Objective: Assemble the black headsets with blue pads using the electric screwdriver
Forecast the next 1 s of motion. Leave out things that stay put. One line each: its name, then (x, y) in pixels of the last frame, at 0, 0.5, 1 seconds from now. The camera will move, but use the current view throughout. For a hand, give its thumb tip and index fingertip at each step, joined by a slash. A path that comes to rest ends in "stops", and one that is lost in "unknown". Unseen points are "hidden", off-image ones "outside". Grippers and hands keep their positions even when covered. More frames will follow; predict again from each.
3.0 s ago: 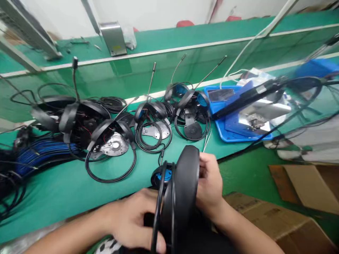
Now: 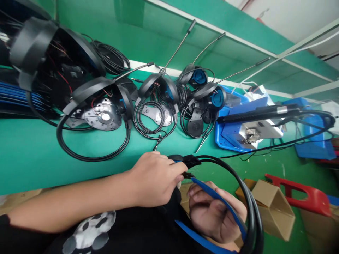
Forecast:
left hand: (178, 177)/(180, 176) (185, 174)/(191, 174) (186, 178)/(190, 184)
right hand: (224, 207)/(219, 191) (224, 206)/(216, 192) (215, 202)/(218, 194)

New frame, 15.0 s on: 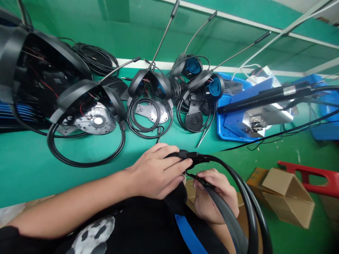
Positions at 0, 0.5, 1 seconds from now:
left hand: (182, 179)/(191, 166) (183, 177)/(186, 164) (192, 164)/(199, 154)

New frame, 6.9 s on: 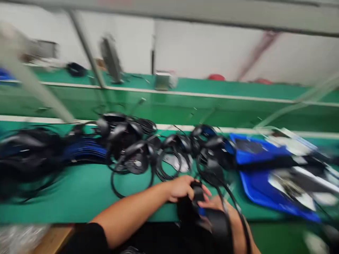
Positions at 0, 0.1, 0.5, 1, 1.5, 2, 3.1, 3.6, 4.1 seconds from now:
black headset with blue pads: (207, 215) (210, 226) (217, 236) (219, 229) (220, 226) (217, 221) (213, 219) (212, 223) (212, 223)
left hand: (199, 205)/(213, 205) (200, 200)/(214, 203) (214, 202)/(212, 205) (213, 204)/(212, 208) (212, 202)/(212, 207) (211, 201)/(210, 205) (211, 202)/(212, 209) (212, 204)/(213, 212) (211, 204)/(211, 213)

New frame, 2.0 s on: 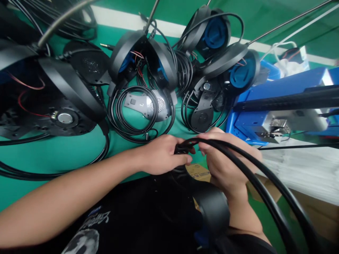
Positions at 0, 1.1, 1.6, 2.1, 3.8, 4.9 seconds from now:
black headset with blue pads: (201, 198) (196, 197) (194, 201) (193, 197) hidden (214, 189)
left hand: (192, 161)/(189, 163) (194, 165)/(193, 172) (194, 167)/(193, 175) (192, 166)/(190, 174) unknown
right hand: (198, 144)/(197, 138) (181, 143)/(179, 140) (185, 139)/(186, 139) (177, 141)/(184, 146) unknown

